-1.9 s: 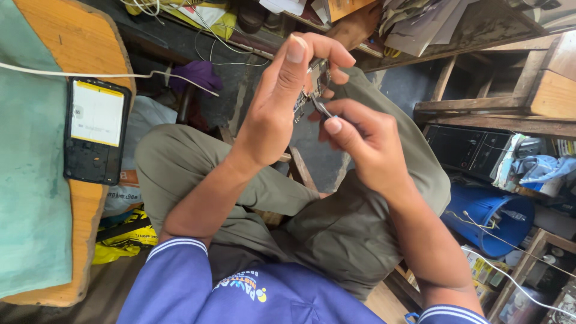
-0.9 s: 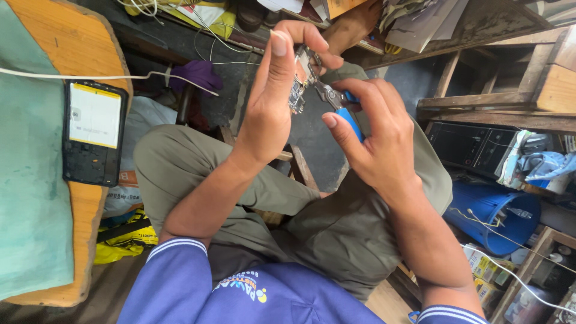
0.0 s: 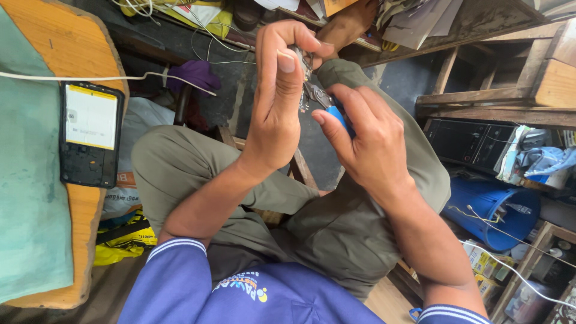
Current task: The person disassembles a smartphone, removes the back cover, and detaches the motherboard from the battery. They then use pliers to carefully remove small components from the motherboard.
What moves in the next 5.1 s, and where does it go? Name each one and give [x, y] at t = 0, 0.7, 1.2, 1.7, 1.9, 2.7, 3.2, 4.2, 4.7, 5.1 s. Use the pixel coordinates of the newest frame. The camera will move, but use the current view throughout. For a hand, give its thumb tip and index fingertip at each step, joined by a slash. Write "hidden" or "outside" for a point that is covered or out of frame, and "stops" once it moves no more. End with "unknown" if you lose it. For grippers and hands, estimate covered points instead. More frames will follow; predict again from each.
smartphone motherboard: [303, 78] [287, 77] [301, 78] [301, 77] [301, 81] [294, 82] [298, 79] [298, 80] [301, 82] [302, 87]
blue-handled cutting pliers: [328, 106] [338, 97] [327, 107] [324, 109] [320, 111] [326, 112] [326, 108] [327, 108] [328, 107] [322, 112]
left hand: [282, 55]/[310, 58] [235, 21]/[306, 54] [256, 47]/[314, 57] [265, 62]/[305, 60] [256, 53]/[312, 68] [254, 35]/[309, 70] [247, 42]/[305, 60] [257, 43]/[306, 65] [259, 46]/[309, 67] [259, 43]/[308, 59]
right hand: [315, 115]/[332, 92] [344, 107]/[330, 108] [309, 118]/[330, 86] [311, 118]/[328, 95] [320, 119]/[318, 112] [316, 123]/[323, 104] [310, 117]/[329, 90] [316, 119]/[330, 97] [313, 117]/[335, 90] [328, 118]/[323, 113]

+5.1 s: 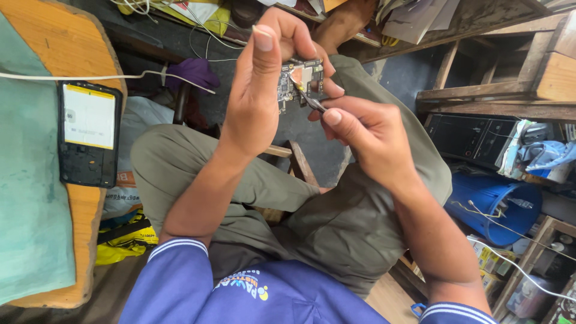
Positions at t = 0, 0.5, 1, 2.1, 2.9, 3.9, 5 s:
smartphone motherboard: [298, 82] [297, 76] [295, 80] [294, 78] [288, 79] [303, 61] [306, 98]
blue-handled cutting pliers: [320, 108] [328, 101] [323, 108] [327, 106] [326, 105] [330, 96] [338, 142]
left hand: [251, 37]/[304, 53] [249, 45]/[303, 60] [235, 31]/[296, 55] [238, 30]/[297, 53] [232, 23]/[296, 48] [269, 56]/[298, 27] [254, 68]/[303, 76]
right hand: [326, 114]/[322, 109] [312, 109]/[333, 85] [322, 117]/[324, 110] [312, 116]/[333, 90] [310, 115]/[329, 87] [334, 103]/[324, 103] [354, 133]/[324, 142]

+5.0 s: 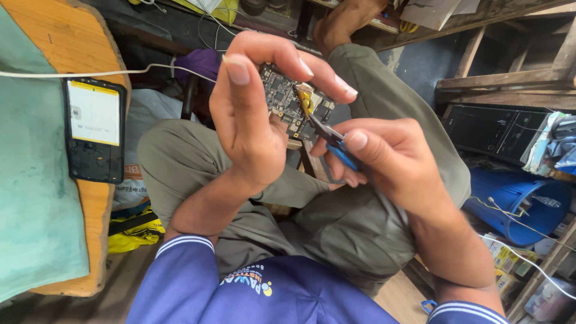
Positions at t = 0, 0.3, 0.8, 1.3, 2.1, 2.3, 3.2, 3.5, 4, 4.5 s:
smartphone motherboard: [293, 103] [297, 94] [300, 92] [290, 107] [290, 108] [289, 108] [290, 109] [291, 107] [306, 109] [305, 110]
blue-handled cutting pliers: [337, 143] [334, 127] [342, 122] [354, 138] [357, 138] [357, 138] [350, 142] [350, 138] [377, 151] [373, 145]
left hand: [232, 74]/[293, 77] [244, 76]/[295, 75] [251, 81]/[291, 75] [215, 87]/[272, 86] [215, 88]/[265, 84] [213, 93]/[264, 87] [270, 164]/[274, 101] [274, 157]/[276, 97] [233, 104]/[279, 89] [229, 109]/[278, 89]
right hand: [352, 135]/[323, 143] [343, 133]/[328, 129] [320, 132]/[346, 91] [331, 144]/[356, 101] [332, 145]/[357, 102] [333, 144]/[358, 101] [326, 148]/[355, 104] [330, 146]/[361, 100] [356, 161]/[375, 106] [349, 151]/[371, 103]

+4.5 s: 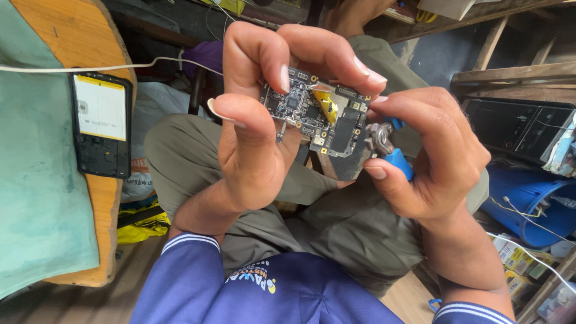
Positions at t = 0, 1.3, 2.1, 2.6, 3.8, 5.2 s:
smartphone motherboard: [315, 111] [317, 109] [321, 106] [322, 106] [324, 108] [327, 130]
blue-handled cutting pliers: [389, 147] [371, 134] [369, 133] [371, 132] [367, 134] [372, 146]
left hand: [229, 111]/[286, 85] [307, 153]/[313, 77] [308, 122]/[314, 70] [308, 126]/[314, 70] [301, 107]/[312, 79] [280, 156]/[309, 101]
right hand: [362, 153]/[388, 100] [350, 142]/[367, 106] [359, 143]/[366, 115] [357, 144]/[366, 115] [387, 132]/[355, 135] [392, 152]/[366, 134]

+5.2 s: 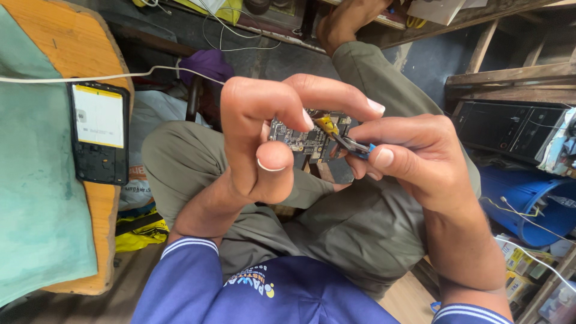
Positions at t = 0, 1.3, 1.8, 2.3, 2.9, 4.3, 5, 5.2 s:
smartphone motherboard: [309, 133] [309, 128] [314, 104] [312, 105] [341, 86] [350, 92] [346, 95] [344, 93]
blue-handled cutting pliers: [360, 148] [359, 141] [361, 124] [356, 124] [427, 148] [392, 116] [391, 113] [390, 110]
left hand: [263, 158]/[294, 106] [279, 156]/[300, 100] [286, 76]/[334, 74] [278, 68]/[340, 77] [350, 139]/[344, 45] [359, 165]/[343, 53] [361, 157]/[358, 54] [359, 152]/[356, 53]
right hand: [379, 154]/[354, 137] [370, 153]/[355, 134] [355, 136]/[358, 115] [362, 129]/[346, 112] [386, 112]/[425, 92] [380, 124]/[403, 90] stops

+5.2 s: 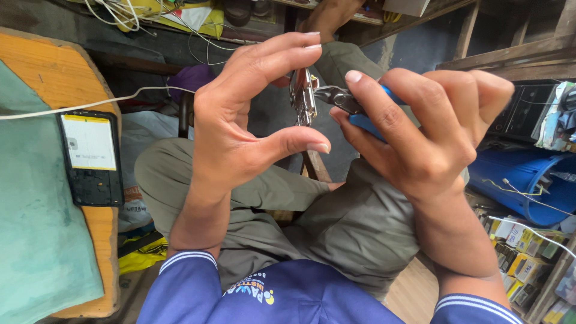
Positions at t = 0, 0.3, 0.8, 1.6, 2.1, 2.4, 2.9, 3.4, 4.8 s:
smartphone motherboard: [303, 94] [302, 91] [297, 103] [303, 94] [301, 95] [302, 96] [300, 109] [304, 124] [307, 93]
blue-handled cutting pliers: [355, 104] [352, 110] [349, 120] [353, 109] [346, 112] [345, 116] [345, 123] [348, 131] [349, 105]
left hand: [327, 150]/[308, 54] [317, 144]/[307, 69] [306, 152]/[304, 84] [313, 157]/[305, 76] [311, 149]/[305, 82] [310, 149]/[304, 84] [300, 156]/[305, 96] [296, 169]/[308, 109] [314, 145]/[307, 74]
right hand: [351, 121]/[360, 84] [335, 117]/[352, 81] [328, 131]/[340, 94] [338, 121]/[351, 84] [327, 121]/[346, 85] [325, 127]/[345, 89] [328, 138]/[334, 100] [336, 149]/[333, 114] [324, 121]/[346, 75]

